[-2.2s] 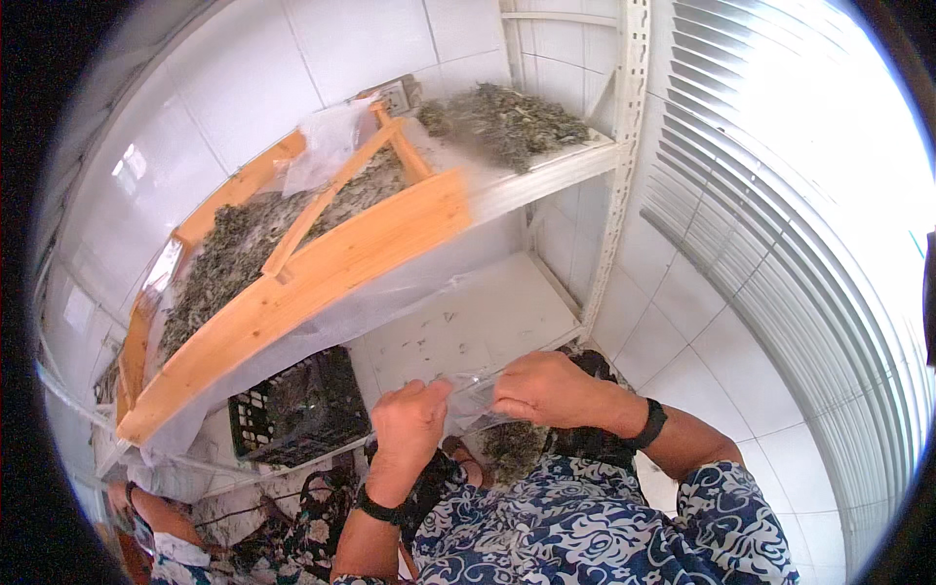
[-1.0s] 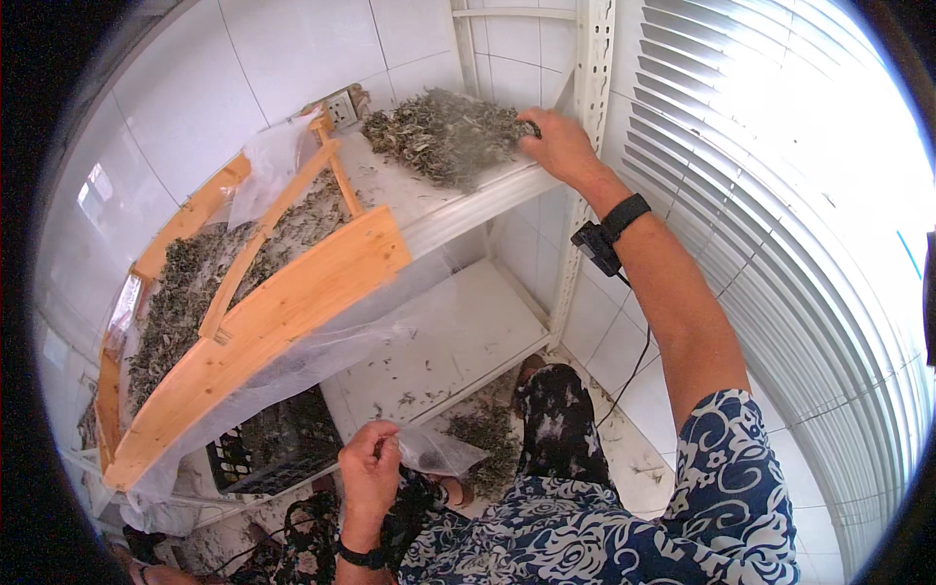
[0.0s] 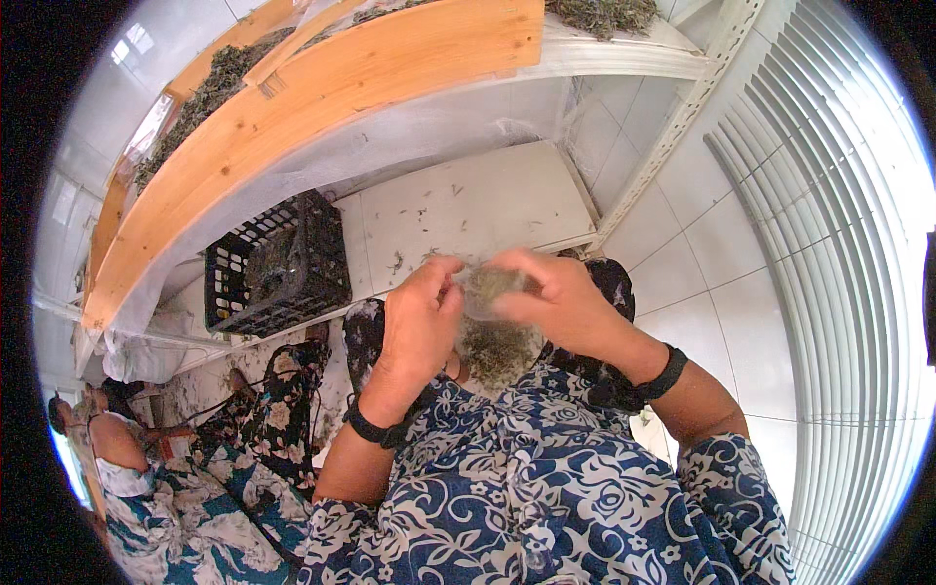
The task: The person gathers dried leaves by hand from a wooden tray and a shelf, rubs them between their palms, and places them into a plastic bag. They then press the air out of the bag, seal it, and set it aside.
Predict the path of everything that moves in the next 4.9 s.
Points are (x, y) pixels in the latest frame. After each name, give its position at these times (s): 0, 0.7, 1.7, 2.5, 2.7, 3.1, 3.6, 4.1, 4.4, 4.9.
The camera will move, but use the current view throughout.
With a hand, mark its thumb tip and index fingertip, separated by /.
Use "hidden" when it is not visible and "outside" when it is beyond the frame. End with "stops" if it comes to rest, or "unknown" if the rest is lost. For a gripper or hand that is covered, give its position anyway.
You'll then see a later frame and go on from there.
clear zip plastic bag: (480, 297) (496, 313) (505, 311) (475, 329) (486, 321) (478, 318) (479, 318) (449, 312) (479, 289) (479, 327)
handful of dried leaves: (493, 284) (502, 303) hidden hidden hidden hidden hidden hidden hidden hidden
handful of dried leaves: hidden hidden hidden hidden hidden hidden (631, 16) (661, 47) (587, 214) (482, 307)
left hand: (450, 286)/(453, 262) (481, 306)/(486, 280) (481, 313)/(487, 287) (445, 300)/(449, 297) (446, 305)/(450, 306) (439, 298)/(443, 301) (437, 296)/(439, 299) (405, 291)/(403, 281) (444, 261)/(448, 267) (460, 284)/(465, 286)
right hand: (503, 300)/(493, 268) (525, 313)/(511, 291) (528, 336)/(524, 321) (505, 359)/(508, 344) (530, 312)/(535, 300) (646, 38)/(651, 16) (621, 27)/(631, 5) (663, 62)/(678, 42) (577, 230)/(581, 188) (489, 316)/(493, 285)

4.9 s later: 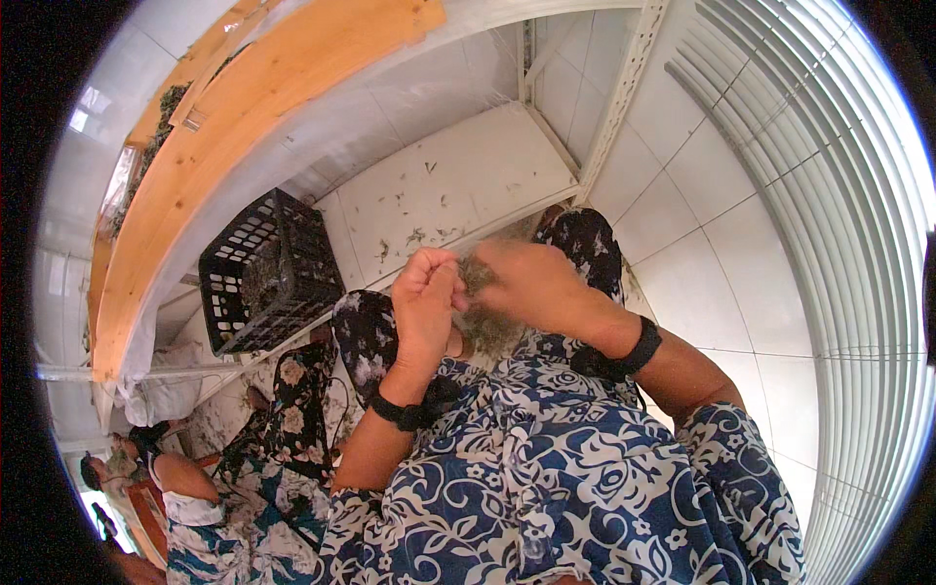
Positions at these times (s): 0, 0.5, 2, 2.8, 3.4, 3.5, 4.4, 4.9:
clear zip plastic bag: (477, 300) (484, 285) (405, 340) (380, 368) (370, 364) (368, 360) (358, 339) (334, 325)
handful of dried leaves: (477, 278) (486, 276) (406, 338) (374, 368) hidden hidden hidden hidden
left hand: (449, 258)/(455, 259) (461, 277)/(463, 272) (394, 365)/(392, 353) (365, 383)/(361, 381) (335, 380)/(333, 380) (331, 374)/(328, 374) (352, 345)/(356, 277) (281, 318)/(295, 296)
right hand: (486, 286)/(486, 253) (480, 289)/(477, 260) (418, 344)/(407, 319) (403, 357)/(371, 339) (395, 343)/(389, 336) (390, 342)/(387, 334) (340, 298)/(343, 292) (366, 294)/(372, 277)

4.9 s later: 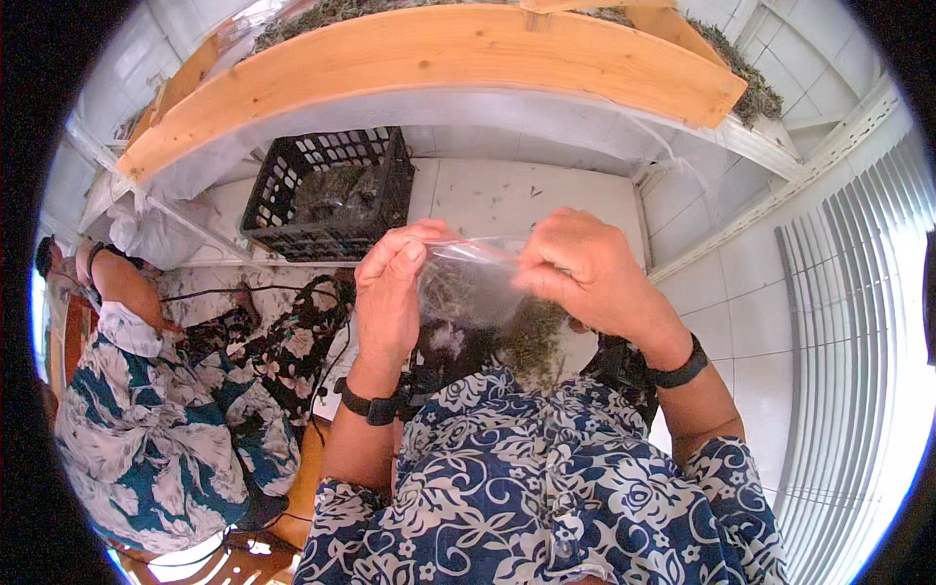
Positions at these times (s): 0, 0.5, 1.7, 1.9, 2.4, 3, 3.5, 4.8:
clear zip plastic bag: (471, 281) (492, 310) (507, 259) (531, 254) (505, 248) (543, 288) (554, 301) (608, 316)
left hand: (416, 243)/(438, 233) (483, 274)/(494, 274) (466, 277)/(467, 269) (489, 278)/(490, 266) (510, 298)/(506, 259) (500, 317)/(497, 281) (518, 344)/(530, 313) (572, 314)/(569, 305)
right hand: (527, 274)/(536, 263) (506, 320)/(507, 304) (532, 308)/(528, 244) (522, 312)/(517, 266) (525, 292)/(529, 245) (604, 296)/(617, 275) (600, 305)/(607, 293) (726, 101)/(745, 74)

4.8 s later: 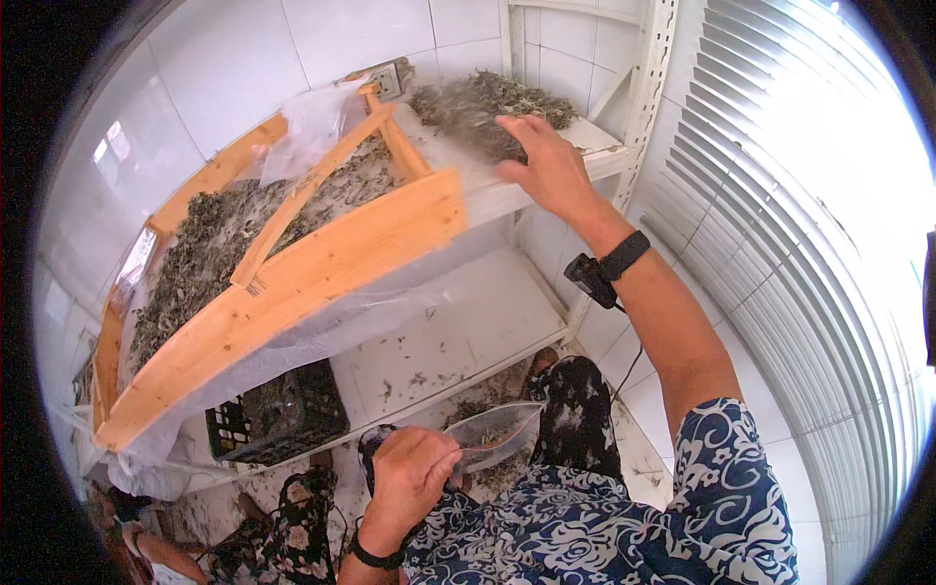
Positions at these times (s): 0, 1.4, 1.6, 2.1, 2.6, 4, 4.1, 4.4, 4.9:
clear zip plastic bag: (490, 436) (506, 445) (513, 442) (512, 459) (505, 458) (486, 440) (487, 441) (482, 449) (503, 458)
handful of dried leaves: (505, 143) (510, 432) hidden hidden hidden hidden hidden hidden hidden
handful of dried leaves: hidden hidden hidden hidden hidden (567, 108) (571, 108) (594, 142) (509, 452)
left hand: (458, 451)/(450, 447) (496, 463)/(495, 458) (500, 464)/(499, 457) (489, 463)/(500, 455) (470, 473)/(482, 467) (458, 457)/(458, 452) (458, 457)/(458, 452) (449, 467)/(449, 464) (477, 472)/(480, 468)
right hand: (506, 160)/(508, 117) (520, 443)/(512, 417) (532, 431)/(524, 411) (539, 465)/(510, 448) (536, 458)/(519, 449) (561, 117)/(570, 98) (564, 117)/(573, 97) (585, 160)/(597, 127) (530, 467)/(500, 441)

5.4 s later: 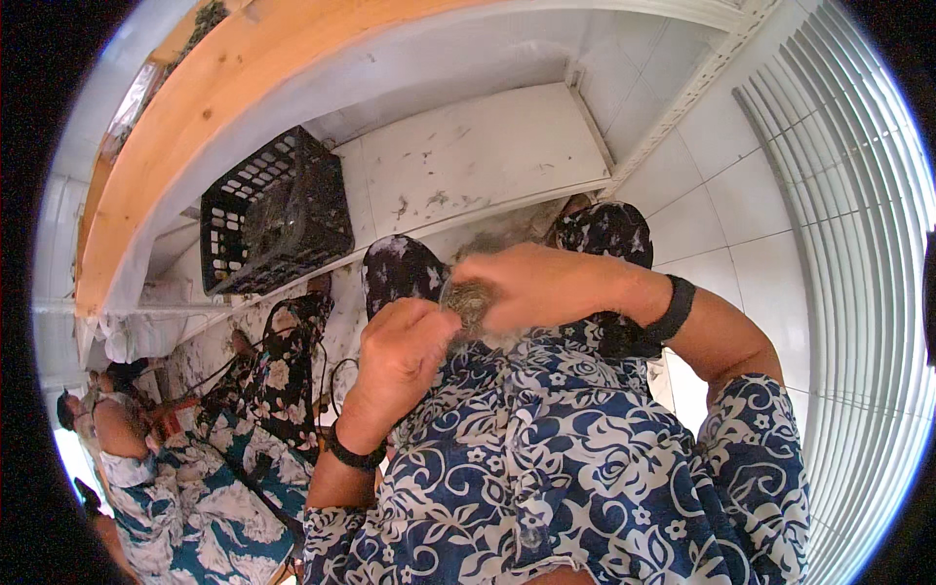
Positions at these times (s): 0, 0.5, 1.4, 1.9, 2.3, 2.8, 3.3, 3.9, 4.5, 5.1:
clear zip plastic bag: (471, 314) (442, 314) (414, 284) (440, 260) (469, 303) (497, 317) (488, 286) (526, 247) (492, 257) (484, 257)
handful of dried leaves: (467, 303) (440, 321) hidden hidden hidden hidden hidden hidden hidden hidden
left hand: (439, 334)/(455, 324) (420, 341)/(423, 337) (361, 259)/(359, 251) (408, 297)/(434, 210) (464, 314)/(462, 255) (492, 349)/(500, 298) (452, 310)/(416, 218) (478, 284)/(471, 277) (462, 292)/(460, 286) (462, 294)/(464, 283)
right hand: (488, 322)/(468, 282) (456, 316)/(431, 303) (478, 266)/(463, 250) (442, 184)/(449, 182) (511, 293)/(494, 262) (543, 333)/(529, 310) (544, 302)/(550, 295) (590, 254)/(595, 239) outside outside

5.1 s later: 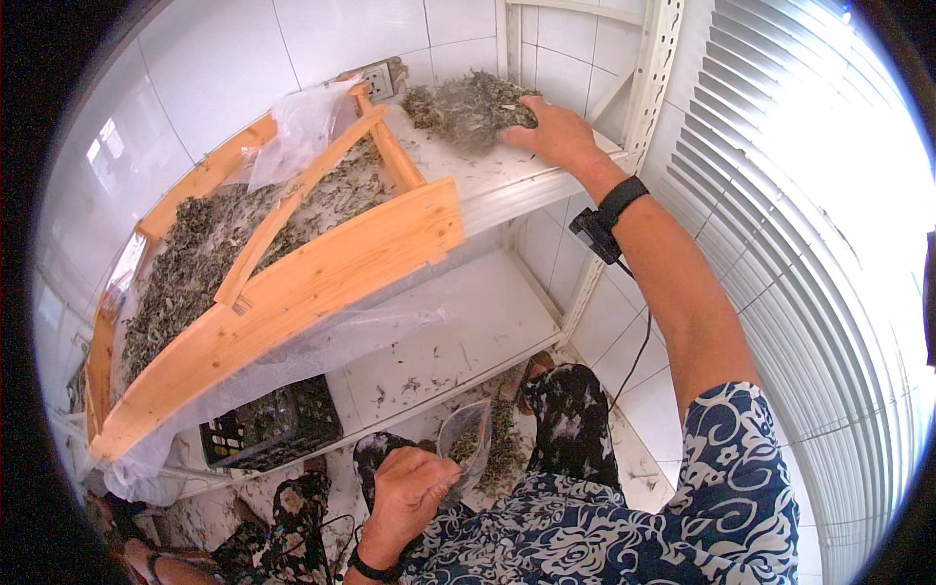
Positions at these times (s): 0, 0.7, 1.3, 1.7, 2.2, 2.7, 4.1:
clear zip plastic bag: (464, 446) (459, 454) (479, 476) (483, 484) (492, 481) (490, 476) (469, 462)
handful of dried leaves: (515, 116) (555, 122) (488, 457) (484, 474) hidden hidden hidden
left hand: (454, 475)/(453, 468) (441, 480)/(442, 474) (448, 488)/(456, 485) (458, 501)/(469, 497) (462, 497)/(473, 495) (459, 491)/(468, 486) (434, 481)/(439, 480)
right hand: (511, 130)/(523, 100) (557, 126)/(560, 107) (505, 463)/(493, 435) (508, 470)/(497, 450) (533, 487)/(502, 470) (525, 485)/(499, 470) (523, 182)/(525, 151)

